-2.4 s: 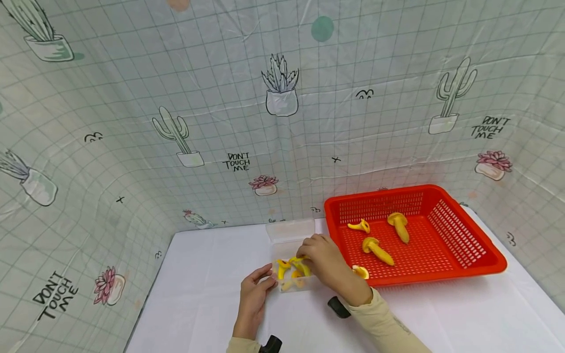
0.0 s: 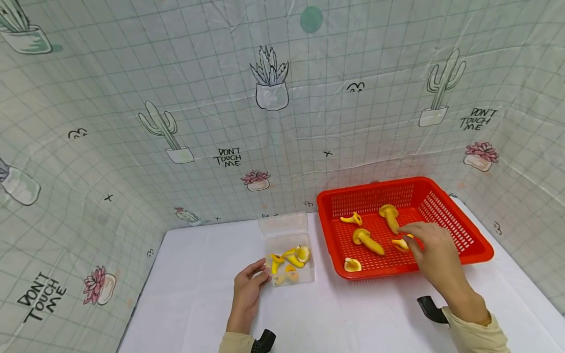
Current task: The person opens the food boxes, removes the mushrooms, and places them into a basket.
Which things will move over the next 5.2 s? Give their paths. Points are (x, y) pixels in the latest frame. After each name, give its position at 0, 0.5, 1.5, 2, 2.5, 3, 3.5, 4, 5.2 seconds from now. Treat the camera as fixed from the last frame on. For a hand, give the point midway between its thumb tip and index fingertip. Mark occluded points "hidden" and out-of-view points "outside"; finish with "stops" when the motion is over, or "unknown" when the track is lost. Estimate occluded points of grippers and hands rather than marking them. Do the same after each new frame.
yellow mushroom with pale flared cap: (302, 254) (302, 254) (295, 255) (297, 256) (297, 258) (295, 251) (327, 241) (363, 243) (379, 259)
right hand: (400, 235) (333, 250) (298, 250) (301, 250) (301, 253) (301, 251) (335, 239) (366, 235) (300, 252)

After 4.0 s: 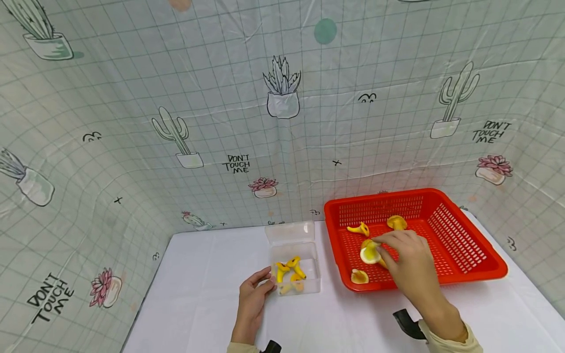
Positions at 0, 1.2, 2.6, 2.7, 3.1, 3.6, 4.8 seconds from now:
yellow mushroom with pale flared cap: (371, 254) (389, 270) stops
small yellow mushroom with round cap: (281, 272) (281, 272) (281, 271) (281, 272) (280, 272) (280, 272) (287, 262)
right hand: (375, 245) (307, 260) (285, 265) (285, 265) (285, 265) (285, 264) (290, 253)

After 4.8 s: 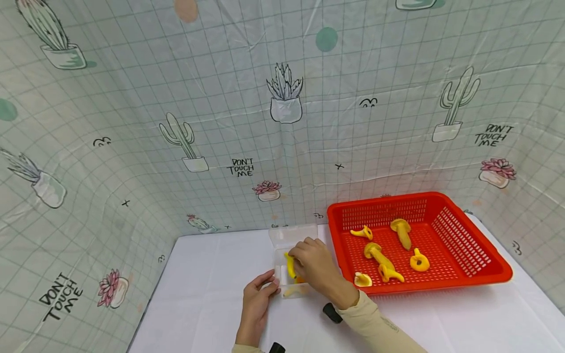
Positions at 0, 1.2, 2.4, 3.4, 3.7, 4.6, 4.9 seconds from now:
small yellow mushroom with round cap: (290, 265) (360, 252) (360, 264) stops
right hand: (293, 256) (365, 244) (315, 260) (300, 264) (300, 265) (300, 264) (297, 258)

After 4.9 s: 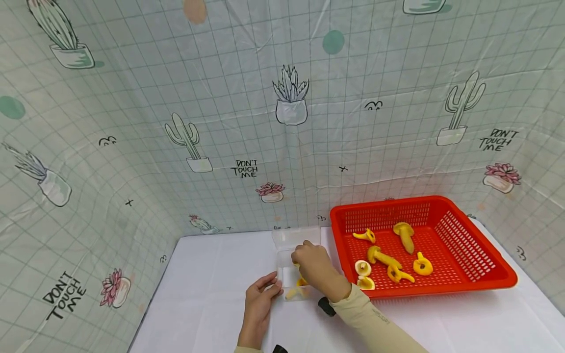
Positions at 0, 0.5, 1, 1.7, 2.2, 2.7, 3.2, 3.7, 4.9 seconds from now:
yellow mushroom with curved stem: (298, 266) (309, 259) (354, 254) (400, 253) (412, 258) (420, 268) (430, 281) stops
right hand: (300, 260) (311, 250) (355, 244) (403, 245) (413, 246) (384, 250) (336, 262) (306, 272) (302, 281)

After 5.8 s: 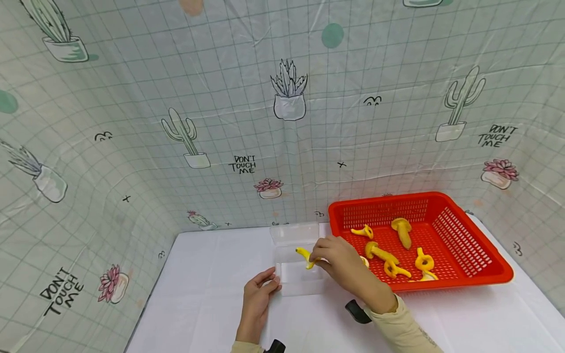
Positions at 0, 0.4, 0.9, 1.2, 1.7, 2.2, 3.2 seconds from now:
yellow mushroom with slender stem: (305, 257) (325, 254) (355, 247) (370, 246) (383, 247) (399, 248) (404, 264)
right hand: (314, 263) (333, 262) (364, 256) (377, 255) (390, 256) (404, 256) (414, 259)

